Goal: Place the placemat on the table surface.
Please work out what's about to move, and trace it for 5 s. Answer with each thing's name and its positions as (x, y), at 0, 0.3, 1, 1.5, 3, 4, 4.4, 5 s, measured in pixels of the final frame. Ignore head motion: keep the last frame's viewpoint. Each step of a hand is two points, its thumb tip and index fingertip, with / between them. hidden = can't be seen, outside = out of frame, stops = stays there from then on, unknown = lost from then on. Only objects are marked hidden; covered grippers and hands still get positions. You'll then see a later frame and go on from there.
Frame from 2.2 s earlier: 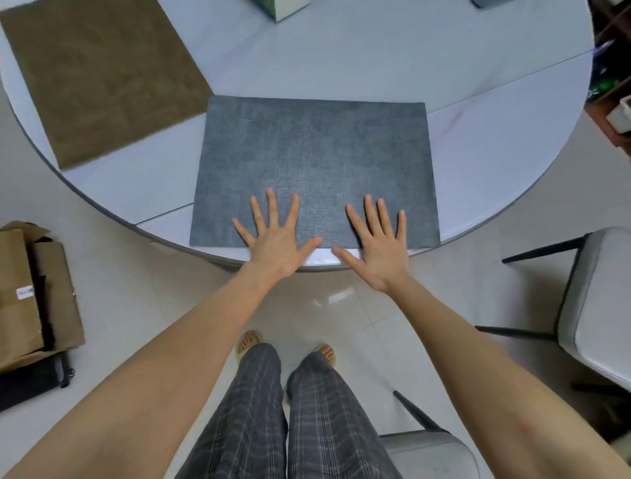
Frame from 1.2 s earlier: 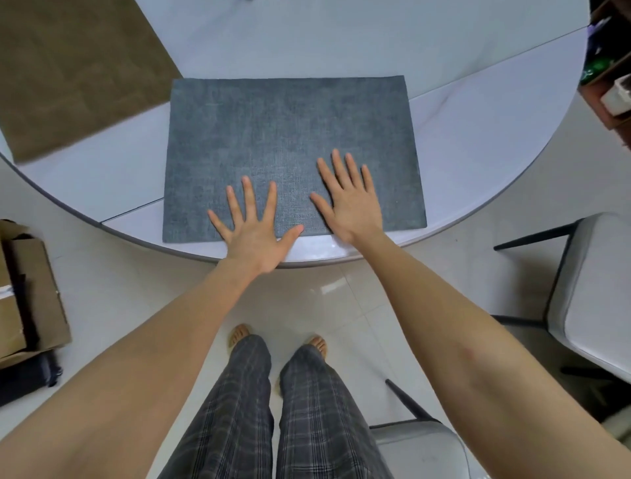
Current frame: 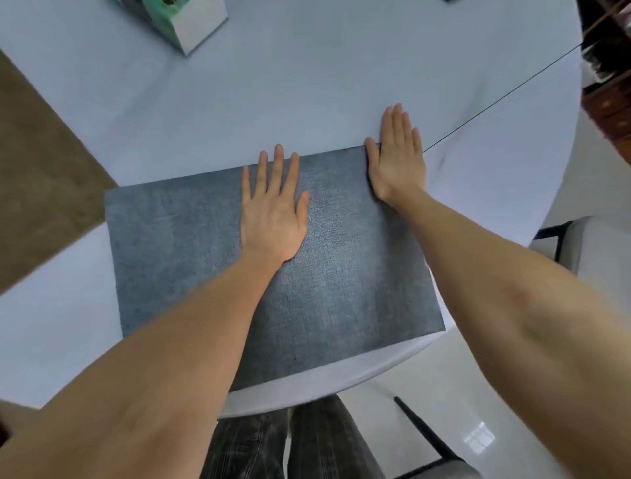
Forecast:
left hand: (303, 189)/(288, 155) (303, 190)/(288, 154) (333, 245)/(320, 209) (204, 216)/(185, 184) (204, 330)/(169, 306) (517, 173)/(479, 158) (623, 25)/(576, 18) outside
right hand: (375, 137)/(398, 110) (355, 198)/(376, 165) (409, 249)/(424, 215) (240, 205)/(251, 170) (186, 271)/(178, 227) outside/(630, 142) outside outside

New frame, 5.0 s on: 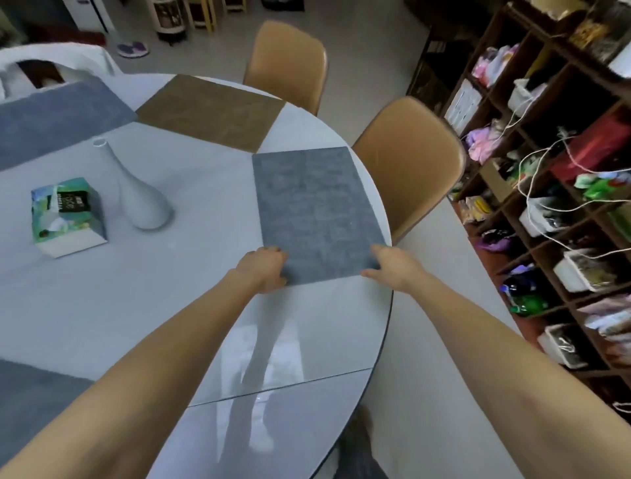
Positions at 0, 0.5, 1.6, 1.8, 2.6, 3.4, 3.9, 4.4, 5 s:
blue-gray placemat: (315, 210) (324, 202) (296, 270) (276, 356) (257, 388) (258, 385) (255, 388) (263, 375) (260, 370)
left hand: (286, 276)/(283, 258) (308, 271)/(309, 251) (252, 332)/(250, 316) (203, 421)/(201, 398) outside outside (279, 443)/(233, 414) (351, 386)/(277, 375) (350, 386)/(275, 376)
right hand: (359, 272)/(373, 261) (352, 273)/(340, 245) (297, 351)/(279, 338) (292, 448)/(244, 416) (305, 437)/(251, 415) (311, 449)/(257, 414) (336, 358)/(338, 338) (365, 326)/(366, 312) (360, 322)/(362, 320)

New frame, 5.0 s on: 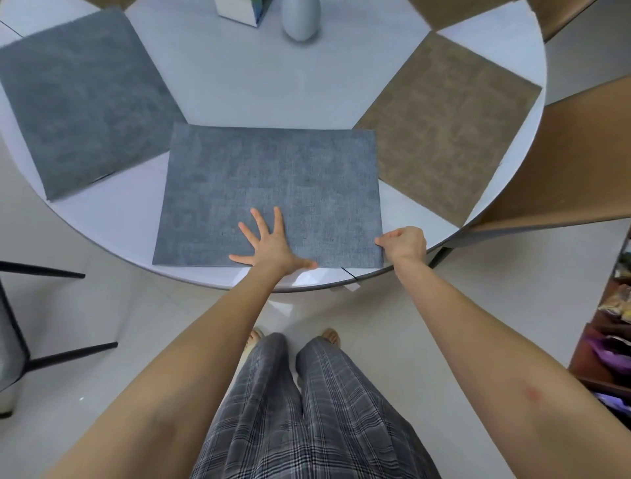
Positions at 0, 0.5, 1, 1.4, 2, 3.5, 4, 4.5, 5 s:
brown placemat: (449, 125) (449, 125) (449, 125) (449, 125) (449, 125) (449, 125) (449, 125) (449, 125) (455, 113)
left hand: (321, 267)/(278, 208) (320, 265)/(274, 208) (289, 228)/(271, 207) (282, 227)/(262, 200) (227, 239)/(218, 210) (231, 141)/(197, 118) (330, 187)/(315, 134) (326, 191)/(329, 135) (326, 193)/(329, 137)
right hand: (376, 239)/(380, 241) (379, 237)/(381, 239) (340, 217)/(354, 201) (323, 232)/(333, 205) (263, 229)/(273, 203) (302, 149)/(311, 126) (344, 151)/(356, 131) (392, 181)/(404, 159) (445, 159)/(441, 157)

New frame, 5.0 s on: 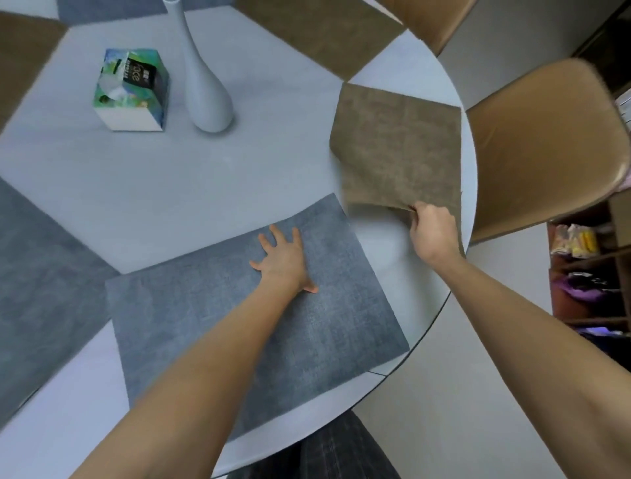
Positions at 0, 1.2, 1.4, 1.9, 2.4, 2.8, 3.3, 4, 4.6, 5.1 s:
brown placemat: (399, 153) (372, 177) (379, 184) (404, 139) (398, 109) (387, 148) (394, 154) (398, 153) (399, 153) (409, 148)
left hand: (317, 292)/(294, 226) (392, 220)/(369, 195) (404, 228)/(383, 203) (445, 201)/(427, 173) (444, 160)/(420, 146) (428, 223)/(421, 224) (434, 235)/(439, 242) (431, 238)/(442, 244) (428, 240)/(431, 243) (449, 190)/(415, 191)
right hand: (423, 216)/(415, 211) (438, 183)/(449, 178) (461, 177)/(449, 180) (493, 122)/(486, 101) (467, 90)/(462, 78) (453, 140)/(446, 151) (457, 150)/(455, 157) (455, 152)/(451, 158) (455, 153)/(449, 156) (437, 152)/(422, 145)

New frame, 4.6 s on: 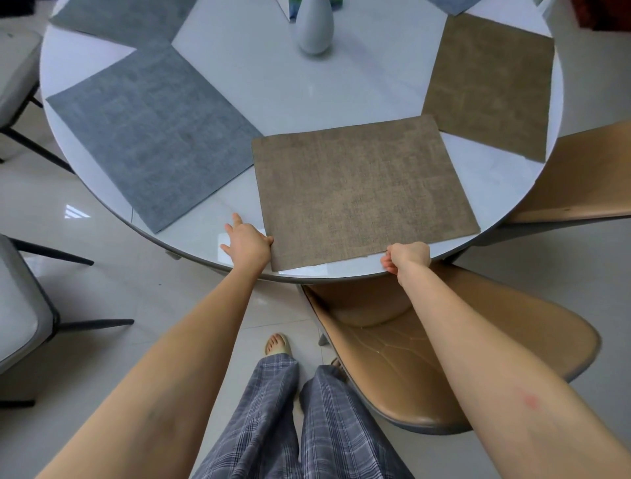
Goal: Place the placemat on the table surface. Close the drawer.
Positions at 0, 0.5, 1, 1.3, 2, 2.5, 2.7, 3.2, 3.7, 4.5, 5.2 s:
left hand: (268, 236)/(263, 236) (317, 230)/(303, 199) (276, 201)/(263, 174) (306, 166)/(297, 141) (374, 166)/(355, 132) (394, 192)/(366, 131) (393, 193)/(366, 131) (387, 204)/(374, 175) (380, 230)/(365, 190) outside outside
right hand: (393, 252)/(392, 253) (364, 214)/(367, 200) (340, 202)/(345, 187) (335, 188)/(344, 168) (401, 153)/(404, 139) (426, 123)/(441, 107) (402, 138)/(415, 118) (404, 187)/(419, 165) (459, 229)/(468, 206) outside outside

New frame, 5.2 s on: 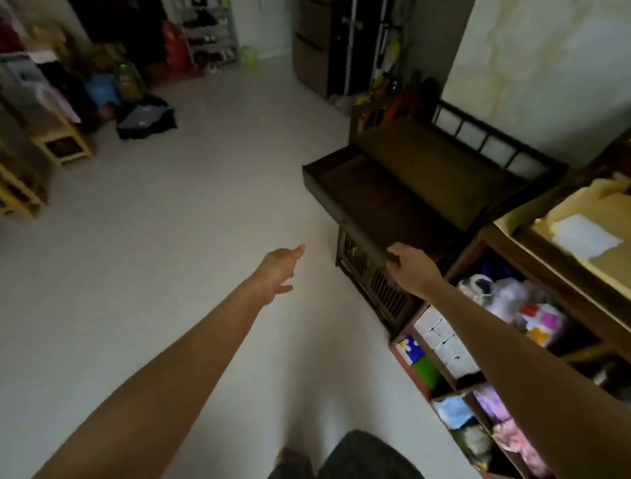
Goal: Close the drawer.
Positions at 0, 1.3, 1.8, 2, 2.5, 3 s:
dark wooden drawer: (380, 209) (372, 208) (387, 199) (388, 199) (389, 195) (395, 198)
left hand: (305, 242)/(297, 252) (339, 194)/(340, 200) (364, 184)/(362, 181) (371, 182)/(370, 183) (386, 152)/(373, 171) (393, 152)/(381, 168)
right hand: (387, 258)/(388, 252) (371, 222)/(369, 229) (393, 207)/(392, 213) (401, 203)/(402, 208) (423, 186)/(409, 203) (430, 185)/(425, 203)

